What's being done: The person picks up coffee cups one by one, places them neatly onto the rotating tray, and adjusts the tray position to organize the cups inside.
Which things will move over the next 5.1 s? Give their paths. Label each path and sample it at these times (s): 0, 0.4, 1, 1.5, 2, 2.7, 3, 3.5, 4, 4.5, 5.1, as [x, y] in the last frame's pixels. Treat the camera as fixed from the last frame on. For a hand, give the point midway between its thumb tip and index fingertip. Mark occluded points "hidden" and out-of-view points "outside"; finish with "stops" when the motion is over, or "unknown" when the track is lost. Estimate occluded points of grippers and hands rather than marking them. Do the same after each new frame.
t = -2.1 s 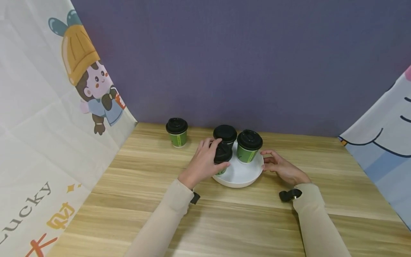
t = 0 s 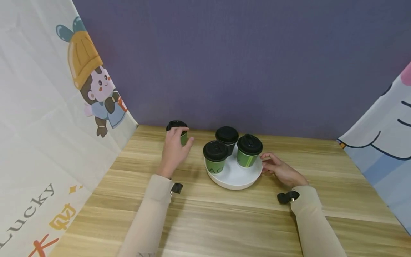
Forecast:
green coffee cup with black lid: [179, 133] [179, 134] [180, 135] [180, 134] [181, 135] [179, 138] [179, 139] [180, 137] [183, 144] [191, 146] [199, 150]
left hand: [192, 133] [184, 126] [184, 122] [185, 125] [185, 126] [183, 135] [183, 137] [183, 135] [188, 139] [197, 141] [206, 145]

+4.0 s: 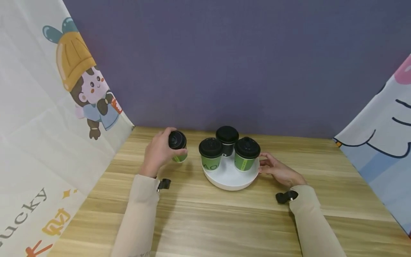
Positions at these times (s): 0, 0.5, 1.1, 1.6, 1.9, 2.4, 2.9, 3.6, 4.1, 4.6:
green coffee cup with black lid: [178, 146] [185, 149] [194, 152] [200, 153] [203, 153] [210, 156] [214, 157] [217, 159] [221, 161] [223, 163]
left hand: [182, 141] [191, 143] [200, 147] [206, 147] [208, 147] [216, 151] [222, 153] [223, 156] [226, 159] [230, 159]

